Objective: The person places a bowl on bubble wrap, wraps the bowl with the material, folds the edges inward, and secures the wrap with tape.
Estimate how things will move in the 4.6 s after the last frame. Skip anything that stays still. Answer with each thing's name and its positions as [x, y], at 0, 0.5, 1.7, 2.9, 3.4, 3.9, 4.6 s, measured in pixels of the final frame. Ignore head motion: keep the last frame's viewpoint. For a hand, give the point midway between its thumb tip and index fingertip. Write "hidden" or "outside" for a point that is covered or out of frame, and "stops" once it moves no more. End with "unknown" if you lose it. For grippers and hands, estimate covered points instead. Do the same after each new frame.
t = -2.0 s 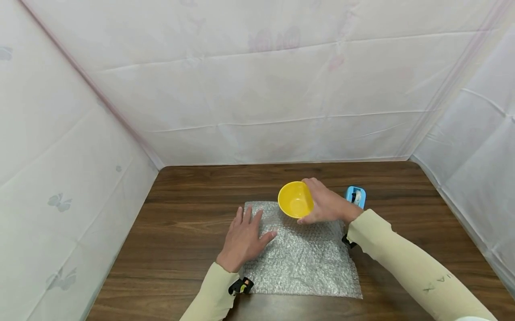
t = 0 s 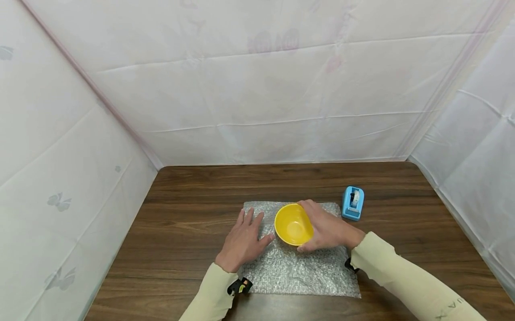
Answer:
right hand: [289, 228] [290, 231] [290, 235] [291, 230] [292, 231] [302, 232] [334, 245]

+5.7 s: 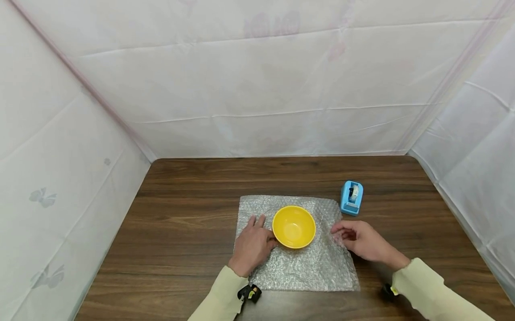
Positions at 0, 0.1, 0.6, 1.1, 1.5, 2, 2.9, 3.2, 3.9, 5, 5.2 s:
bubble wrap sheet: [294, 244] [294, 244] [293, 244] [293, 244] [293, 244] [286, 243] stops
left hand: [271, 242] [271, 242] [271, 241] [271, 242] [271, 242] [271, 242] [281, 271] [279, 274] [273, 275] [283, 219] [281, 218]
right hand: [331, 238] [328, 239] [327, 233] [325, 241] [324, 238] [314, 229] [310, 230] [309, 229] stops

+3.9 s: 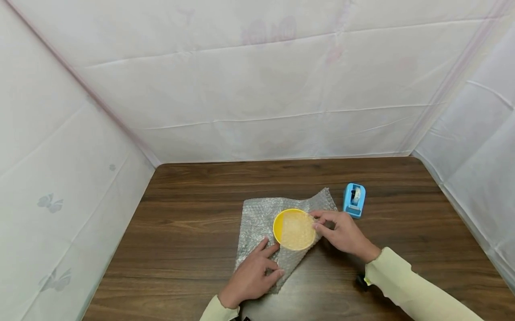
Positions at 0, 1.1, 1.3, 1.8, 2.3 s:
left hand: [275, 276] [285, 221] [282, 220] [281, 222] [281, 224]
right hand: [309, 230] [307, 230] [307, 231] [307, 234] [319, 209]

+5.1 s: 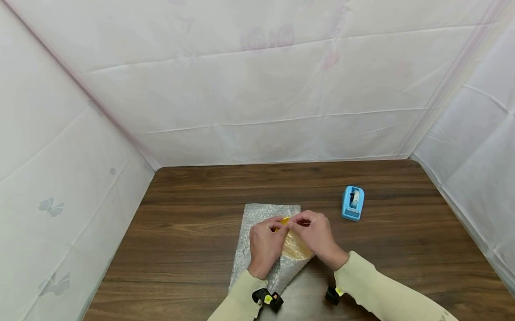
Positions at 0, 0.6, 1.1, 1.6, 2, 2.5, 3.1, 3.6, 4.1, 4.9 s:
left hand: [282, 227] [281, 225] [282, 228] [281, 231] [281, 230] [282, 232] [279, 233] [275, 234] stops
right hand: [283, 225] [282, 230] [281, 228] [281, 229] [283, 229] [284, 229] [295, 223] [309, 230] [303, 242] [304, 238]

